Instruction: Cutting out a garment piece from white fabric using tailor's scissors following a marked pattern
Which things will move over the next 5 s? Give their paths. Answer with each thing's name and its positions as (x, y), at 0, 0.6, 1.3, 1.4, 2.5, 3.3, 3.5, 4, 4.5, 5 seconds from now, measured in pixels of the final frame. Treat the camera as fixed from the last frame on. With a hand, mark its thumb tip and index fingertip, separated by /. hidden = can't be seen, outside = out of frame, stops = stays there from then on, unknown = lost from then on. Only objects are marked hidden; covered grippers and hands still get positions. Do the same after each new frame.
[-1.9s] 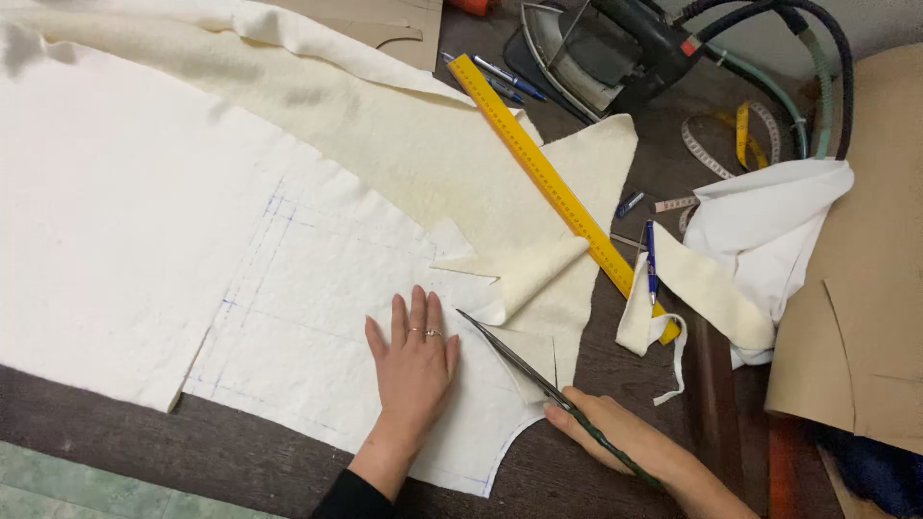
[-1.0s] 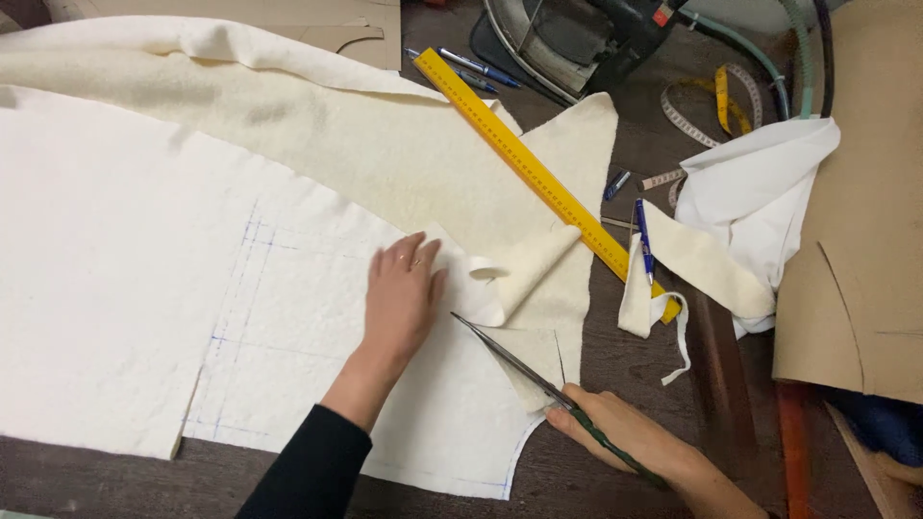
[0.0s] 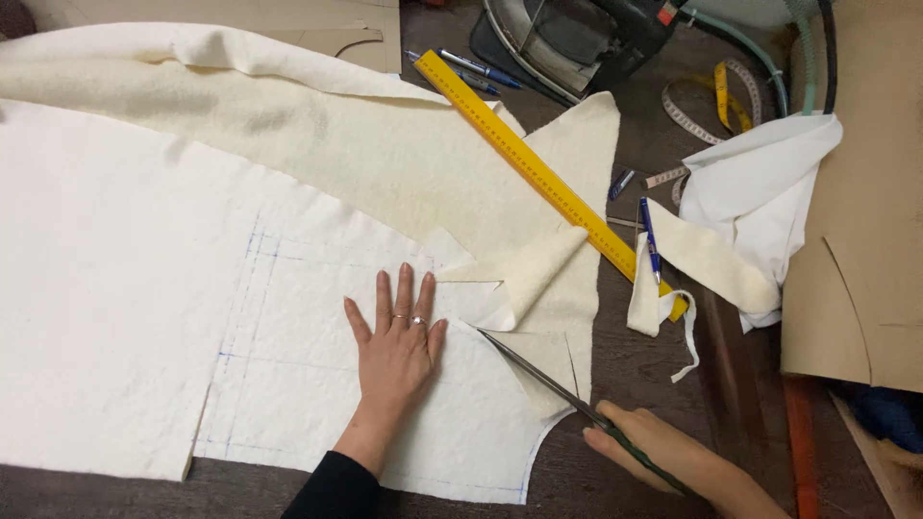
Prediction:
tailor's scissors with green handles: (580, 407) (621, 399) (640, 405) (639, 403) (635, 396) (658, 383) (656, 372) (656, 367) (649, 365) (627, 374)
white fabric with marked pattern: (296, 306) (296, 306) (311, 306) (329, 307) (318, 307) stops
left hand: (443, 321)/(430, 275) (453, 318)/(440, 270) (458, 277)/(456, 280) (518, 270)/(507, 276) (485, 345)/(458, 294) (496, 353)/(473, 302) (505, 366)/(513, 338) (548, 344)/(544, 334) (533, 346)/(537, 345) (526, 384)/(528, 389)
right hand: (588, 434)/(617, 440) (629, 422)/(621, 438) (643, 429)/(654, 440) (643, 431)/(662, 438) (642, 422)/(667, 424) (664, 409)/(684, 404) (667, 398)/(682, 400) (666, 391)/(681, 394) (655, 388)/(673, 390) (635, 396)/(655, 401)

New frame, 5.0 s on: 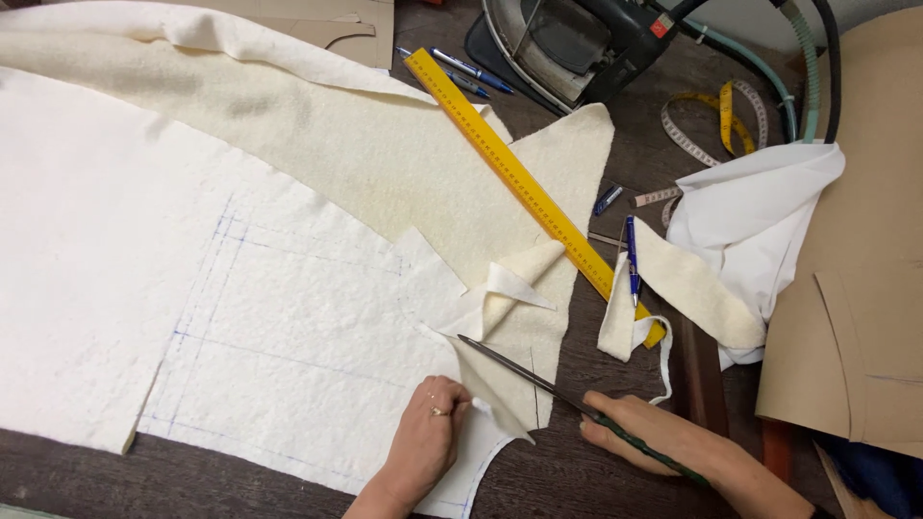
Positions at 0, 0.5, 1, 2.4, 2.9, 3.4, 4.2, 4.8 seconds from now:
tailor's scissors with green handles: (574, 402) (531, 395) (519, 404) (491, 410) (485, 410) (486, 413) (467, 410) (435, 406)
left hand: (464, 401)/(466, 406) (457, 411)/(458, 414) (359, 330)/(370, 289) (390, 318)/(387, 269) (389, 320)/(388, 270) (393, 319)/(390, 267) (391, 315)/(390, 264) (384, 308)/(387, 262)
right hand: (579, 427)/(600, 434) (534, 414)/(536, 425) (518, 425)/(525, 432) (483, 426)/(509, 445) (474, 427)/(502, 442) (475, 427)/(495, 445) (454, 429)/(480, 450) (417, 412)/(420, 397)

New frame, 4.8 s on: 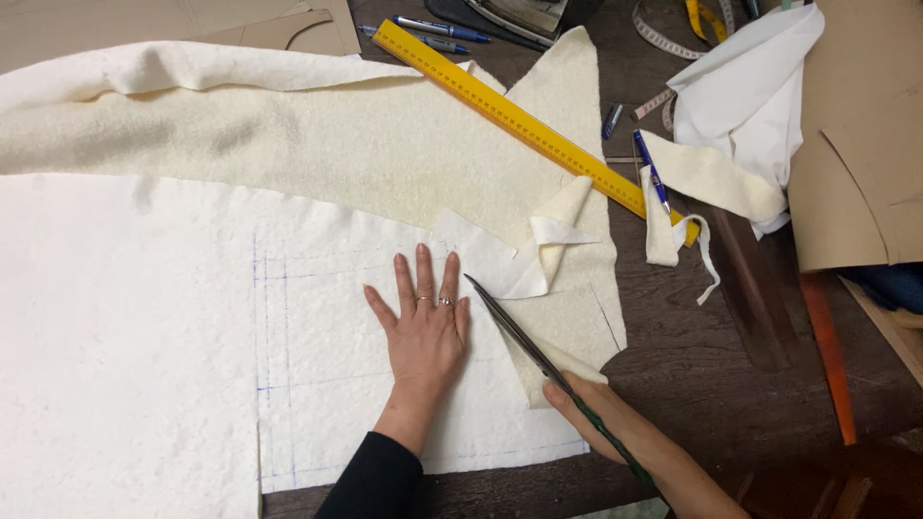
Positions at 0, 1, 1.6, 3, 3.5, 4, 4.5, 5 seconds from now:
tailor's scissors with green handles: (551, 371) (544, 378) (539, 385) (510, 381) (506, 383) (497, 372) (494, 371) (491, 366)
right hand: (544, 382)/(526, 368) (536, 393)/(554, 414) (524, 395)/(533, 419) (498, 390)/(496, 414) (493, 393)/(491, 416) (483, 376)/(481, 405) (479, 371)/(471, 390) (479, 366)/(485, 402)

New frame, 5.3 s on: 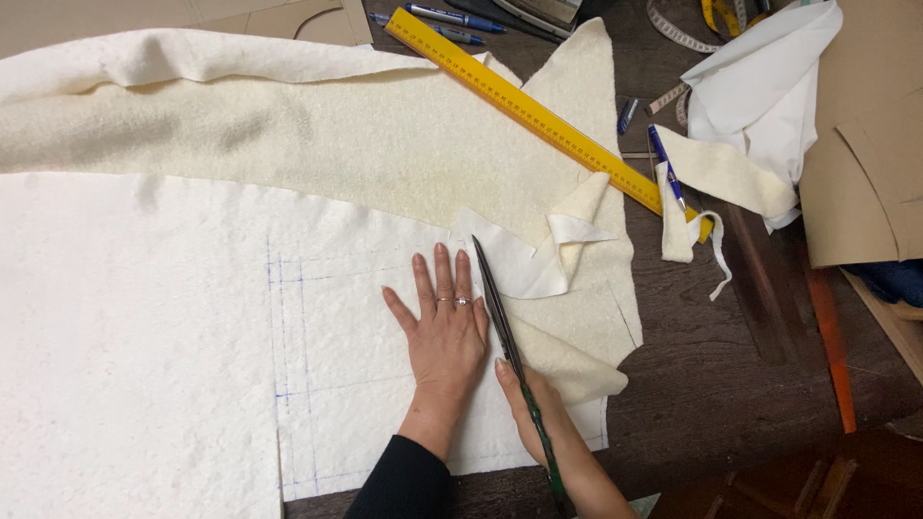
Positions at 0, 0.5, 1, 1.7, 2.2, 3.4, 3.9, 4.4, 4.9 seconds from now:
tailor's scissors with green handles: (516, 363) (570, 369) (659, 273) (616, 194) (630, 160) (659, 247) (665, 260) (671, 254) (678, 256)
white fabric with marked pattern: (329, 323) (329, 323) (329, 323) (341, 328) (347, 338) (337, 336) stops
left hand: (478, 300)/(461, 253) (495, 303)/(465, 252) (507, 308)/(476, 257) (556, 358)/(546, 353) (586, 339)/(571, 344) (562, 305)/(522, 275) (612, 314)/(573, 279) (668, 338)/(647, 295) (599, 328)/(561, 294)
right hand: (500, 363)/(495, 387) (562, 387)/(570, 410) (633, 296)/(655, 302) (603, 225)/(605, 232) (605, 182)/(588, 157) (651, 269)/(657, 277) (656, 281)/(655, 290) (662, 276)/(664, 285) (666, 274)/(667, 284)

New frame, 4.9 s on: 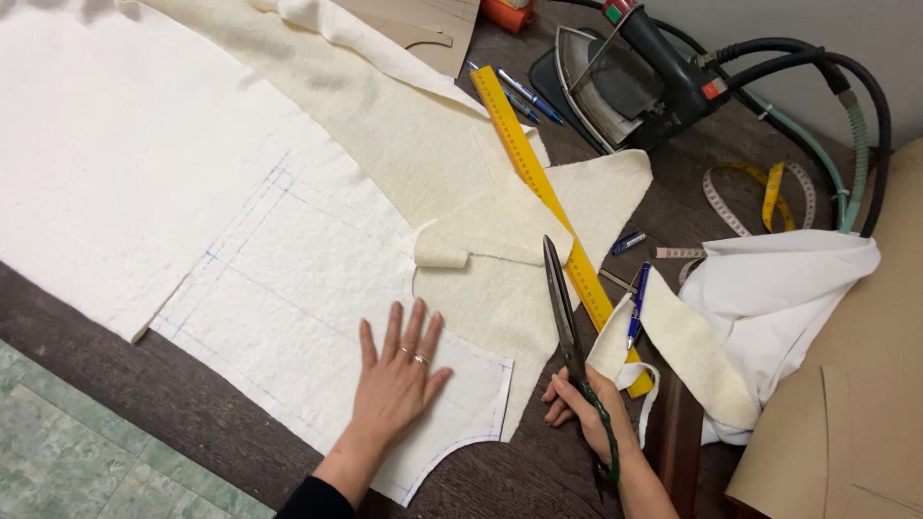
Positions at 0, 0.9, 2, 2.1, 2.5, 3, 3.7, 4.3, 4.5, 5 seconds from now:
left hand: (455, 369)/(437, 312) (446, 365)/(439, 313) (446, 389)/(454, 350) (433, 384)/(436, 360) (484, 421)/(478, 358) (469, 391)/(468, 336) (411, 300)/(392, 249) (414, 294)/(398, 241) (415, 301)/(399, 247) (409, 294)/(394, 240)

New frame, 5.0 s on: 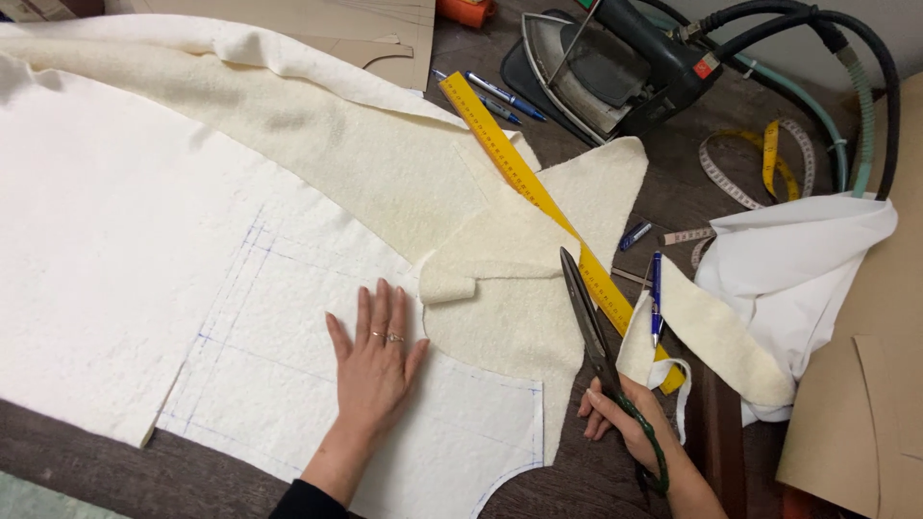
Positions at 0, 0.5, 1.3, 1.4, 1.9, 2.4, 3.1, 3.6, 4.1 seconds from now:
tailor's scissors with green handles: (609, 375) (605, 361) (546, 204) (556, 203) (591, 216) (599, 351) (653, 459) (674, 491) (671, 491)
left hand: (427, 341)/(399, 288) (413, 337)/(390, 290) (429, 324)/(412, 278) (429, 323)/(411, 276) (428, 322)/(411, 274) (430, 326)/(411, 278) (515, 437)/(525, 401) (494, 428)/(486, 379) (502, 433)/(497, 385)
right hand: (591, 390)/(590, 400) (580, 379)/(589, 396) (543, 230)/(557, 218) (553, 229)/(562, 215) (584, 248)/(598, 231) (584, 376)/(592, 375) (652, 487)/(674, 502) (684, 510)/outside outside/(693, 497)

